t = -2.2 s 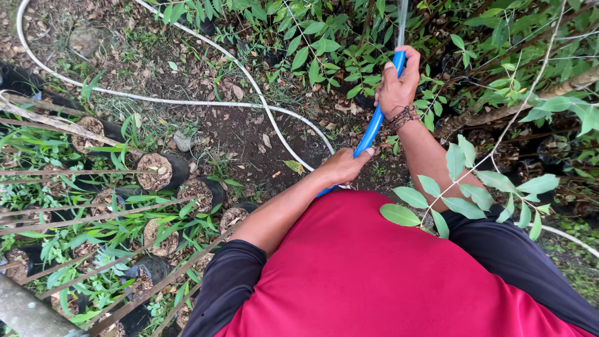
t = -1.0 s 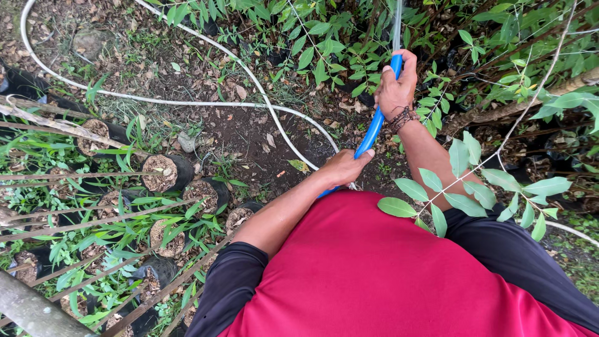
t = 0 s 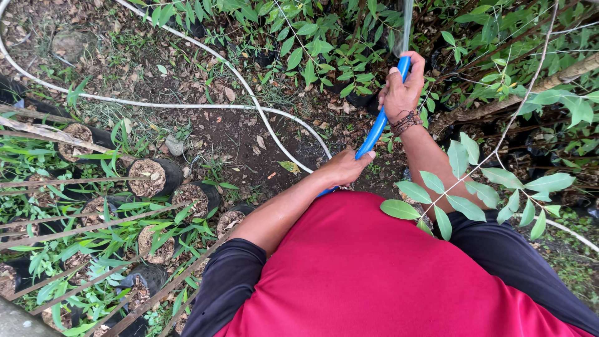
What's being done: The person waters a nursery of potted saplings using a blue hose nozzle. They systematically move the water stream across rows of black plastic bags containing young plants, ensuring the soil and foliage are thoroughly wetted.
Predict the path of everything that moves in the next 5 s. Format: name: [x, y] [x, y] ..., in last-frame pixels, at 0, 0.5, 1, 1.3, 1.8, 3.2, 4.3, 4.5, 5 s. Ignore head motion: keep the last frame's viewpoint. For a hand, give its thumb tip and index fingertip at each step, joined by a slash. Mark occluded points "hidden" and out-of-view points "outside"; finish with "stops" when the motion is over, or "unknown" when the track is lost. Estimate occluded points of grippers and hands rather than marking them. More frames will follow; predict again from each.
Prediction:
blue garden hose: [380, 124] [383, 125] [379, 127] [377, 125] [376, 126] [373, 130] [377, 139] stops
right hand: [394, 69]/[404, 56] [396, 71]/[405, 58] [394, 72]/[404, 59] [393, 69]/[404, 57] [394, 69]/[406, 59] [392, 77]/[403, 66] [389, 91]/[395, 82] [394, 90]/[401, 81] [398, 88]/[407, 79]

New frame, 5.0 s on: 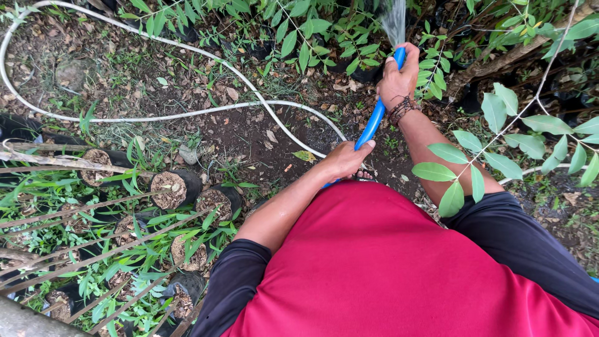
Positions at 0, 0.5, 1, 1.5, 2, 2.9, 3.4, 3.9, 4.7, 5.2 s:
blue garden hose: [377, 115] [377, 114] [378, 113] [382, 115] [390, 117] [387, 116] [387, 117] [387, 117] [389, 121] [385, 122]
right hand: [391, 58]/[399, 46] [394, 53]/[403, 42] [396, 52]/[406, 39] [402, 55]/[413, 43] [413, 59]/[425, 47] [415, 58]/[428, 47] [416, 59]/[428, 47] [415, 60]/[428, 49] [415, 67]/[426, 58] [411, 73]/[422, 66]

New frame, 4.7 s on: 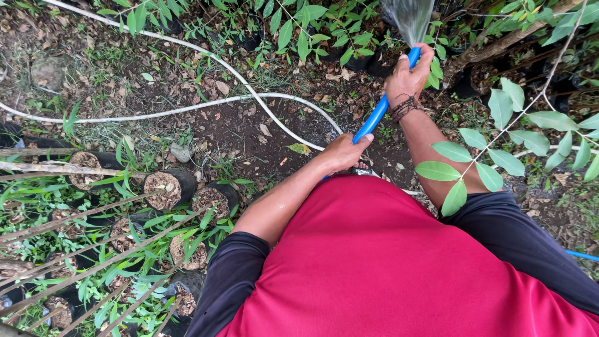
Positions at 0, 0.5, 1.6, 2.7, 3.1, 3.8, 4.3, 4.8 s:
blue garden hose: [379, 111] [375, 113] [374, 127] [388, 114] [382, 118] [337, 124] [283, 129] [270, 117]
left hand: [372, 135]/[355, 155] [368, 135]/[353, 154] [364, 152]/[346, 163] [394, 144]/[372, 158] [391, 150]/[372, 170] [350, 160]/[337, 176] [291, 163]/[281, 179] [275, 152]/[267, 165]
right hand: [404, 56]/[415, 45] [401, 62]/[412, 54] [385, 84]/[389, 77] [383, 70]/[378, 65] [370, 75]/[365, 72] [319, 78]/[316, 73] [266, 80]/[262, 76] [253, 66]/[252, 62]

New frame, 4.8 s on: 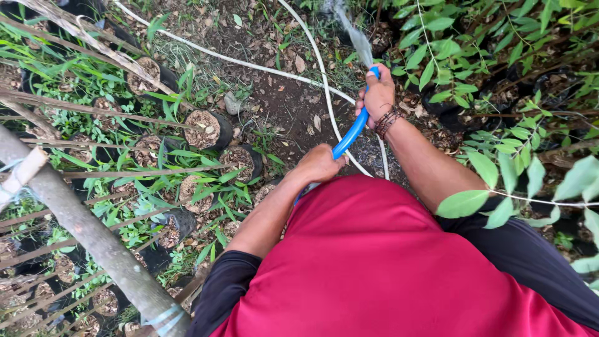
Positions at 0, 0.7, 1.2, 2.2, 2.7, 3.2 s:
blue garden hose: [358, 125] [309, 97] [279, 62] [257, 46] [235, 14] outside
left hand: [346, 159]/[329, 166] [299, 131]/[289, 140] [266, 91]/[261, 100] [240, 75]/[241, 80] [217, 44]/[218, 50] outside
right hand: [370, 72]/[370, 68] [310, 53]/[320, 40] [287, 11]/outside outside outside outside

